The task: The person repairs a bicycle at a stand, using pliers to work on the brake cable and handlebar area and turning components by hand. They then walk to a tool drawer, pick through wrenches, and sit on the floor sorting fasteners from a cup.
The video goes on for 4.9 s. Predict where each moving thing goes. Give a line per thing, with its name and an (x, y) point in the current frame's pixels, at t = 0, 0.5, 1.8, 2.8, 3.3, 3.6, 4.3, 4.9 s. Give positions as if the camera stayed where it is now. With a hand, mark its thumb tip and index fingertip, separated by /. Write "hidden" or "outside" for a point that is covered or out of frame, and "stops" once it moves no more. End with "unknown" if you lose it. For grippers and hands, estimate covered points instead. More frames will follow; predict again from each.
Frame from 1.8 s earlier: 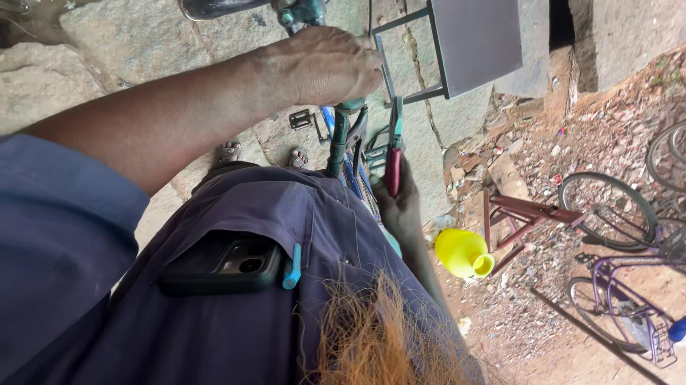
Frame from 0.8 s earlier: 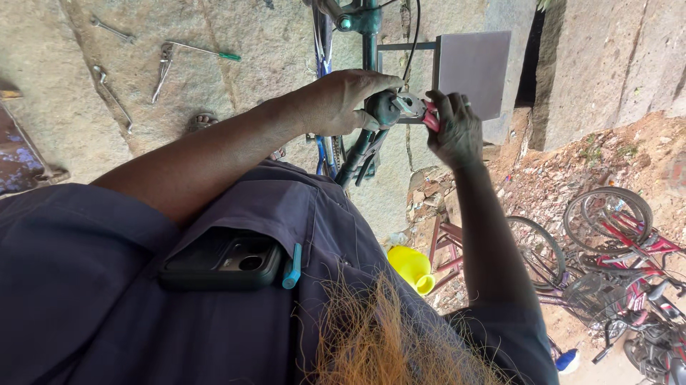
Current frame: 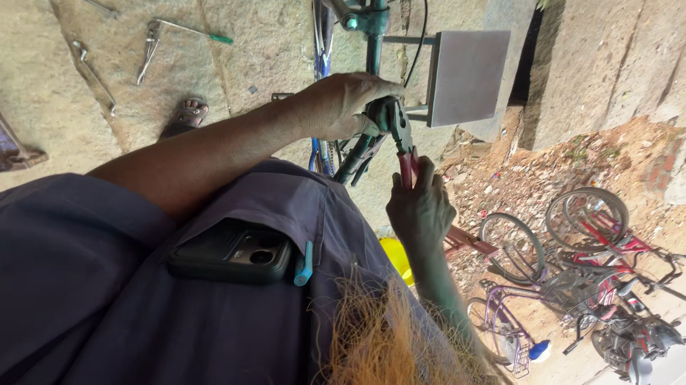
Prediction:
red-handled pliers: (405, 148) (414, 135) (430, 182) (388, 138) (387, 137) (422, 159) (407, 184) (409, 164)
dark green bicycle bell dome: (382, 113) (382, 113) (382, 113) (372, 125) (372, 125) (410, 133) (394, 162) (391, 148)
left hand: (375, 136)/(402, 87) (374, 136)/(400, 92) (368, 144)/(361, 131) (376, 116)/(369, 99) (379, 125)/(378, 106) (385, 103)/(380, 92) (366, 134)/(366, 124) (380, 146)/(393, 143)
right hand: (401, 174)/(421, 161) (418, 149)/(426, 125) (407, 173)/(409, 163) (355, 130)/(406, 102) (351, 134)/(403, 109) (382, 143)/(442, 131) (372, 170)/(423, 158) (367, 160)/(422, 134)

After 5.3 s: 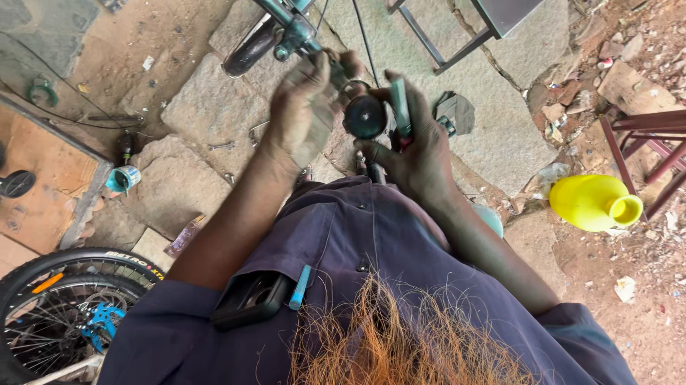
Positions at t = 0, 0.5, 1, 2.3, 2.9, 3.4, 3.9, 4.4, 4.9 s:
red-handled pliers: (401, 120) (442, 121) (444, 124) (386, 119) (390, 136) (387, 132) (459, 131) (389, 140) (395, 135)
dark green bicycle bell dome: (364, 117) (357, 139) (346, 126) (332, 113) (340, 125) (343, 125) (353, 142) (351, 131) (350, 127)
small metal nut: hidden hidden (398, 116) (381, 100) (387, 112) (378, 105) (370, 97) (355, 76) hidden
left hand: (324, 60)/(338, 59) (366, 92)/(372, 87) (387, 128)/(391, 112) (379, 108)/(373, 92) (384, 119)/(379, 104) (382, 113)/(379, 101) (361, 98)/(371, 90) (344, 82)/(353, 75) (337, 80)/(350, 76)
right hand: (354, 147)/(391, 71) (400, 114)/(401, 106) (398, 128)/(408, 114) (376, 165)/(384, 120) (370, 185)/(369, 172) (372, 185)/(366, 158) (432, 133)/(420, 131) (349, 166)/(365, 101) (351, 159)/(368, 97)

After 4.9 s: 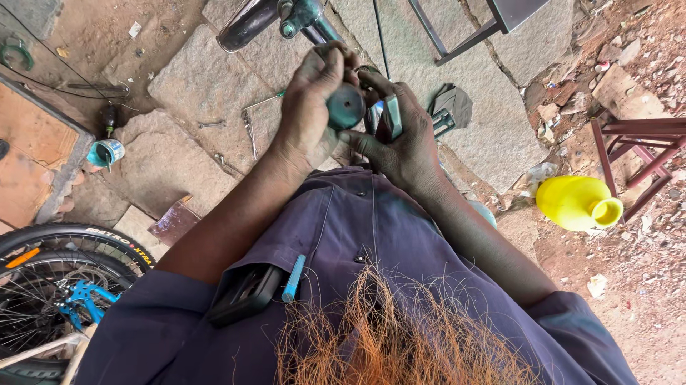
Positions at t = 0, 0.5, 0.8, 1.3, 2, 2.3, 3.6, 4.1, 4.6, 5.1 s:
red-handled pliers: (391, 118) (377, 135) (395, 116) (389, 126) (371, 136) (332, 129) (340, 90) (386, 118) (377, 129) (391, 124)
dark green bicycle bell dome: (344, 106) (338, 122) (355, 109) (326, 113) (339, 141) (313, 122) (284, 98) (338, 110) (333, 132) (337, 110)
left hand: (334, 53)/(348, 50) (333, 56)/(344, 62) (333, 57)/(346, 63) (308, 43)/(329, 48) (347, 70)/(364, 81) (297, 57)/(309, 66) (247, 42)/(242, 22) (237, 96)/(262, 84) (291, 96)/(306, 101) (285, 108)/(306, 105)
right hand: (343, 140)/(366, 75) (340, 154)/(345, 87) (337, 148)/(374, 61) (346, 146)/(355, 73) (341, 166)/(329, 113) (312, 156)/(284, 112) (303, 134)/(287, 80) (346, 110)/(349, 78) (339, 123)/(347, 104) (346, 125)/(367, 74)

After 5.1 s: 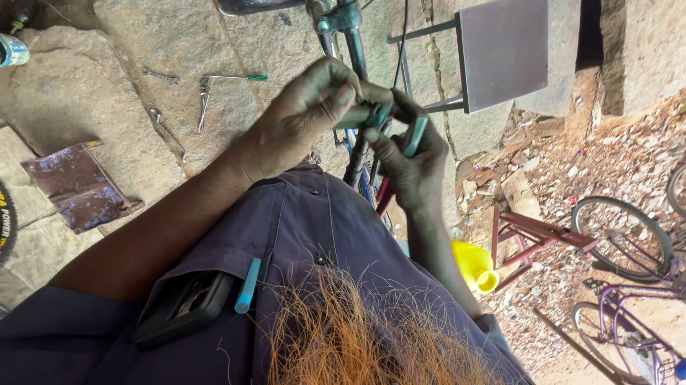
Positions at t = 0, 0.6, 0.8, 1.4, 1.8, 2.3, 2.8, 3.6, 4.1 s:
red-handled pliers: (408, 148) (404, 120) (401, 118) (396, 117) (394, 115) (390, 113) (390, 109) (385, 108) (382, 109)
dark green bicycle bell dome: (375, 115) (373, 105) (370, 101) (367, 102) (367, 104) (366, 104) (364, 103) (362, 102) (359, 106)
left hand: (345, 92)/(356, 99) (356, 102)/(358, 90) (358, 98)/(363, 86) (363, 91)/(365, 82) (359, 95)/(369, 86) (360, 97)/(365, 92) (362, 88)/(367, 80) (350, 88)/(354, 84) (355, 88)/(356, 91)
right hand: (372, 133)/(399, 96) (366, 133)/(381, 84) (360, 131)/(377, 83) (357, 130)/(375, 81) (355, 129)/(370, 85) (352, 128)/(370, 85) (351, 126)/(370, 88) (347, 126)/(365, 86) (345, 127)/(360, 89)

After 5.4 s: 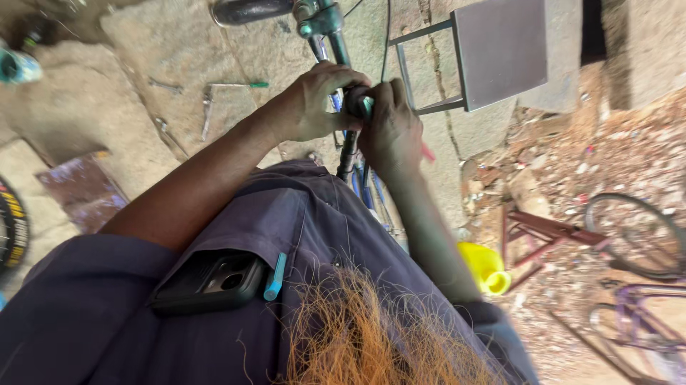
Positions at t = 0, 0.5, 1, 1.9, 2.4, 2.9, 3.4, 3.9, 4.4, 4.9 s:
red-handled pliers: (371, 109) (371, 117) (417, 188) (473, 105) (457, 60) (455, 71) (476, 82) (460, 74) (440, 74) (438, 74)
dark green bicycle bell dome: (357, 102) (330, 103) (362, 103) (400, 99) (400, 99) (397, 104) stops
left hand: (358, 132)/(366, 83) (331, 131)/(330, 78) (365, 136)/(369, 68) (416, 120)/(400, 61) (412, 117)/(408, 75) (408, 122)/(404, 82) (404, 127)/(403, 83) stops
right hand: (363, 112)/(371, 97) (348, 114)/(341, 95) (420, 173)/(412, 165) (527, 130)/(496, 97) (524, 39)/(483, 25) (525, 52)/(512, 32) (560, 100)/(544, 69) (526, 53)/(514, 17) (503, 55)/(460, 14) (516, 49)/(471, 21)

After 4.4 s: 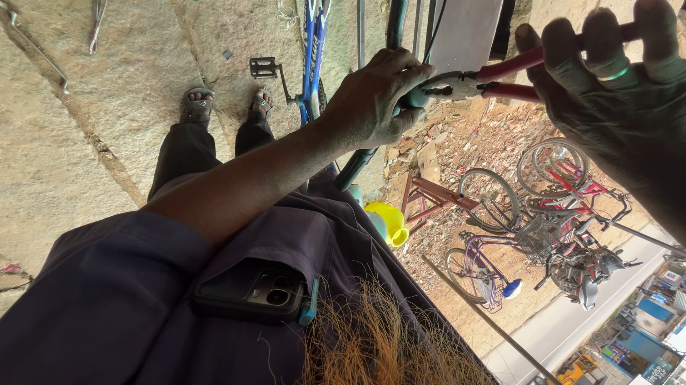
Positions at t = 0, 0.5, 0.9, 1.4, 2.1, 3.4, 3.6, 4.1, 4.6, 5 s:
red-handled pliers: (489, 81) (489, 81) (481, 107) (491, 83) (472, 103) (466, 87) (462, 101) (470, 94) stops
dark green bicycle bell dome: (415, 95) (416, 94) (413, 96) (413, 96) (405, 98) (400, 100) stops
left hand: (416, 115)/(429, 68) (418, 114)/(432, 68) (419, 110)/(428, 68) (414, 117)/(426, 69) (407, 119)/(421, 71) (405, 119)/(419, 73) (403, 121)/(419, 75) (402, 125)/(419, 81) (398, 125)/(413, 75) (401, 121)/(415, 75)
right hand: (548, 81)/(536, 35) (564, 82)/(548, 48) (546, 141)/(547, 126) (551, 97)/(529, 58) (542, 135)/(529, 106) (504, 119)/(527, 108) (504, 148)/(534, 144) (497, 95)/(496, 68) (501, 96)/(507, 81) (502, 84)/(498, 60)

